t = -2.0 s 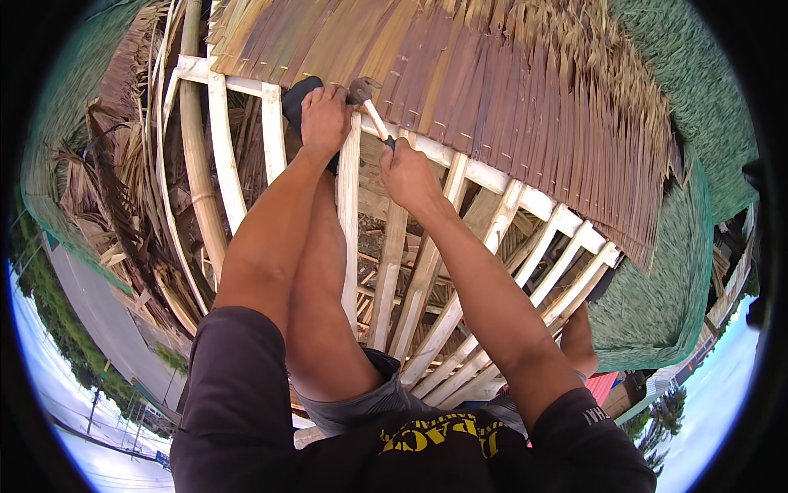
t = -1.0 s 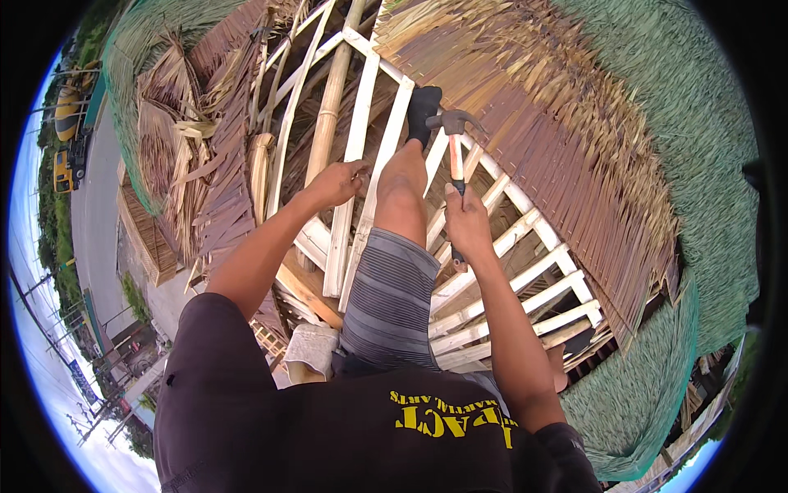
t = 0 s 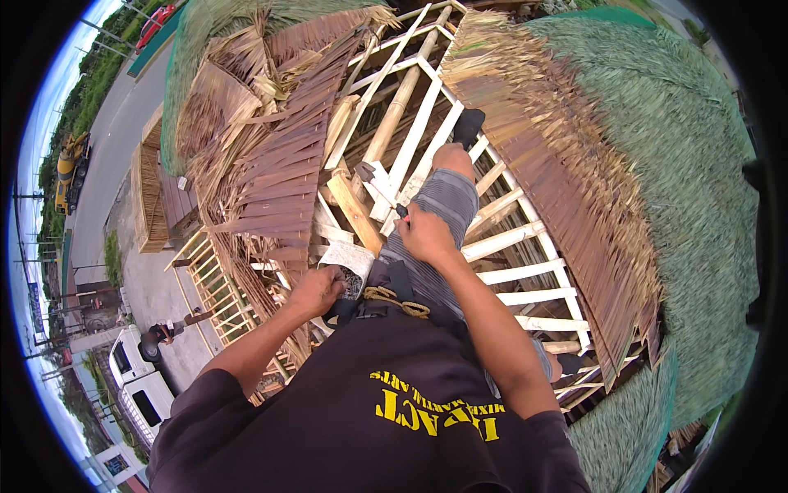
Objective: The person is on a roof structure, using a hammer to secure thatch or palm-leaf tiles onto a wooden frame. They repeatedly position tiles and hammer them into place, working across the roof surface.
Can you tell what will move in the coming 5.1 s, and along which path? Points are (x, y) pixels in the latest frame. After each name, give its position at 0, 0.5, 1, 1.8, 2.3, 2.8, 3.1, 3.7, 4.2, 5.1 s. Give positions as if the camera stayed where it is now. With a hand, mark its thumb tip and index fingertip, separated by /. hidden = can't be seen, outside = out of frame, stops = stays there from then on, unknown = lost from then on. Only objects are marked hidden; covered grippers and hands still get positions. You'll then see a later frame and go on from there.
claw hammer with orange and black handle: (389, 200) (486, 177) (537, 238) (555, 254) (549, 235) (559, 244) (562, 226) (576, 277) (605, 323) (607, 332)
left hand: (344, 285)/(340, 282) (443, 228)/(443, 217) (501, 269)/(510, 257) (543, 219)/(544, 217) (537, 222)/(537, 218) (532, 220)/(537, 218) (529, 216)/(538, 213) (555, 283)/(559, 277) (577, 298)/(581, 298) (582, 303)/(584, 302)
right hand: (400, 222)/(413, 218) (454, 223)/(454, 222) (509, 259)/(506, 266) (543, 265)/(542, 273) (543, 251)/(545, 256) (548, 259)/(550, 263) (550, 244)/(553, 247) (559, 283)/(557, 287) (593, 319)/(593, 325) (597, 323)/(595, 328)

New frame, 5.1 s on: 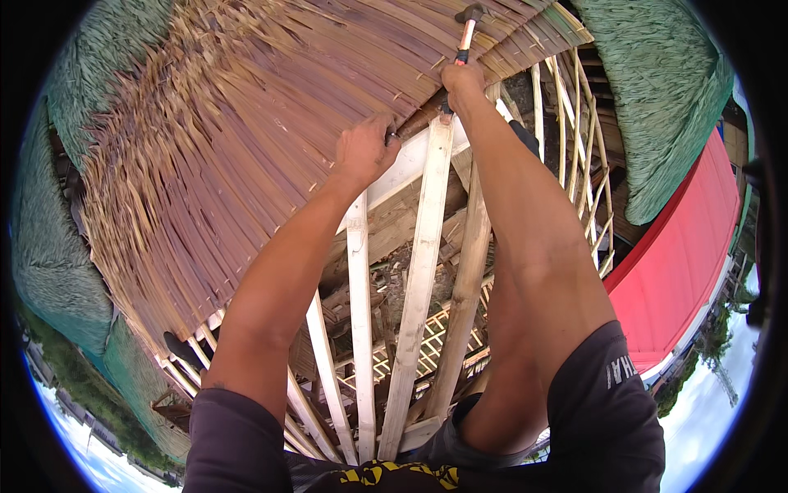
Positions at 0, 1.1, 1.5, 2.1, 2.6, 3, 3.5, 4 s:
claw hammer with orange and black handle: (467, 39) (481, 118) (476, 142) (397, 174) (278, 482) (297, 487) (294, 491) (302, 492)
left hand: (387, 139)/(384, 128) (426, 139)/(424, 135) (420, 141)/(422, 126) (310, 305)/(315, 282) outside (343, 478)/(336, 471) outside outside/(312, 490)
right hand: (441, 67)/(452, 66) (494, 176)/(506, 174) (487, 180)/(499, 176) (425, 222)/(443, 213) outside/(302, 476) outside/(313, 477) outside/(312, 483) outside/(323, 487)

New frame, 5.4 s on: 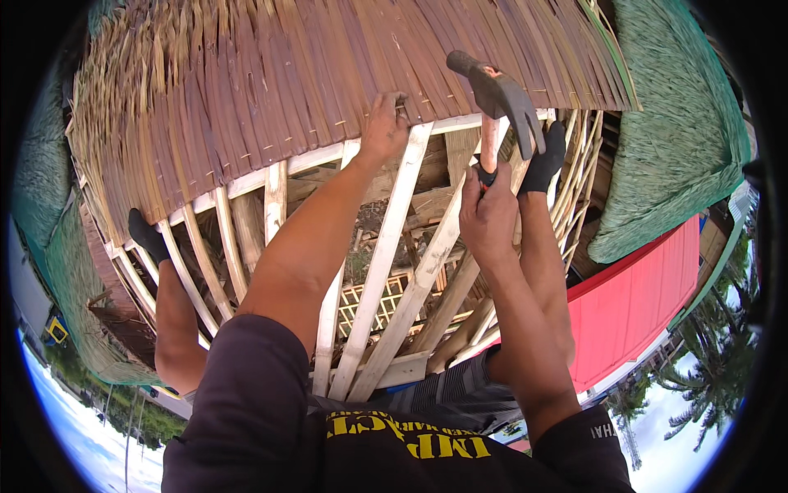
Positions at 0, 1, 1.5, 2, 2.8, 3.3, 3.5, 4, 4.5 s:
claw hammer with orange and black handle: (491, 129) (398, 138) (378, 138) (382, 152) (215, 377) (232, 404) (228, 403) (223, 405) (212, 472)
long brown palm-leaf thatch panel: (209, 409) (209, 409) (209, 409) (209, 409) (209, 409) (223, 415) (238, 420) (223, 432) (181, 461)
left hand: (398, 116)/(402, 96) (352, 134)/(349, 131) (349, 135)/(347, 125) (319, 157)/(320, 131) (246, 397)/(242, 384) (249, 408)/(236, 407) (264, 409)/(248, 411) (245, 441)/(232, 438) (199, 487)/(183, 481)
right hand: (467, 164)/(477, 165) (402, 177)/(413, 179) (390, 179)/(404, 179) (391, 184)/(407, 181) (243, 391)/(256, 381) (246, 412)/(249, 398) (241, 410)/(248, 403) (240, 413)/(244, 402) (225, 475)/(210, 470)

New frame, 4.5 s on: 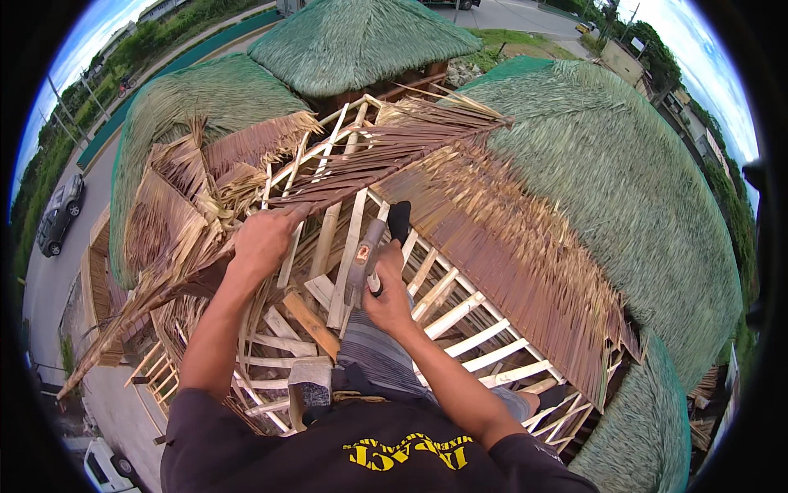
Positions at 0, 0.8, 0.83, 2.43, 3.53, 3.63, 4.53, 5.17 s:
claw hammer with orange and black handle: (369, 265) (508, 315) (506, 316) (524, 326) (484, 298) (486, 299) (377, 182) (383, 178)
long brown palm-leaf thatch panel: (277, 210) (494, 283) (491, 282) (506, 288) (471, 223) (466, 214) (485, 245) (485, 245)
left hand: (288, 225)/(305, 206) (320, 385)/(318, 385) (318, 389)/(315, 389) (418, 269)/(415, 267) (433, 257)/(432, 259) (410, 226)/(411, 226) (361, 190)/(361, 189) (363, 190)/(360, 190)
right hand: (359, 280)/(370, 264) (489, 309)/(492, 306) (488, 309)/(491, 306) (508, 317)/(511, 316) (472, 291)/(473, 292) (475, 292)/(476, 292) (382, 200)/(385, 201) (386, 196)/(389, 197)

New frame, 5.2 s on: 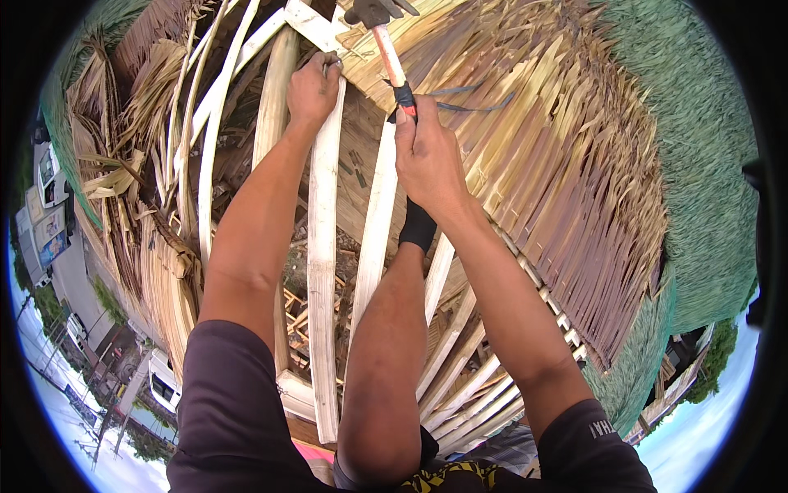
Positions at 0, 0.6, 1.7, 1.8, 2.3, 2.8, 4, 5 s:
claw hammer with orange and black handle: (388, 54) (365, 75) (466, 404) (469, 426) (426, 461) outside (452, 135) (503, 170)
left hand: (338, 63)/(333, 59) (360, 76)/(327, 50) outside (323, 480)/(321, 473) (329, 473)/(321, 466) outside (401, 115)/(397, 106) (463, 244)/(474, 221)
right hand: (399, 117)/(409, 114) (386, 122)/(394, 118) (449, 426)/(455, 415) (449, 444)/(454, 431) (416, 476)/(424, 453) outside (440, 209)/(448, 210) (473, 222)/(475, 232)

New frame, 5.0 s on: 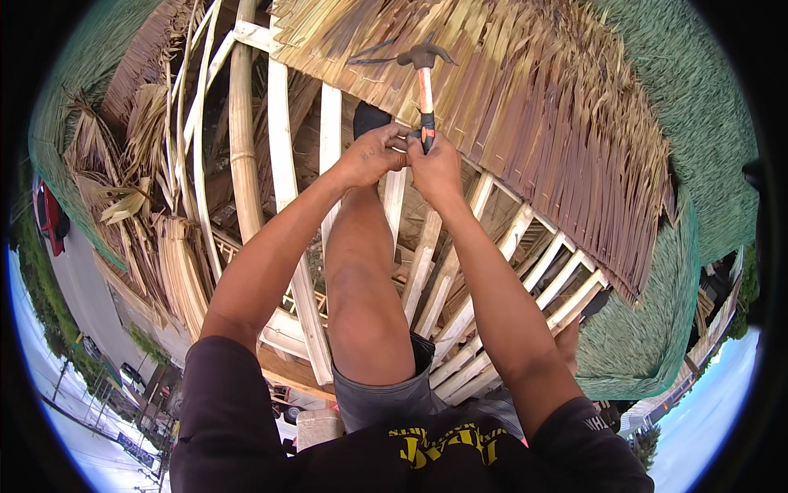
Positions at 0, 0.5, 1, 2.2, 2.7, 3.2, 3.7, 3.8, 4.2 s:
claw hammer with orange and black handle: (425, 90) (486, 164) (471, 164) (486, 165) (512, 177) (501, 217) (542, 168) (479, 174) (473, 172)
left hand: (406, 160)/(414, 141) (436, 124)/(435, 119) (444, 142)/(442, 136) (420, 135)/(412, 137) (424, 141)/(407, 135) (419, 120)/(414, 133) (424, 134)/(407, 142) (422, 135)/(405, 144) (416, 130)/(405, 135)
right hand: (411, 141)/(420, 151) (476, 196)/(475, 210) (472, 199)/(473, 207) (490, 198)/(494, 205) (508, 230)/(498, 235) (499, 254)/(492, 264) (517, 211)/(510, 215) (493, 199)/(495, 209) (475, 209)/(480, 217)

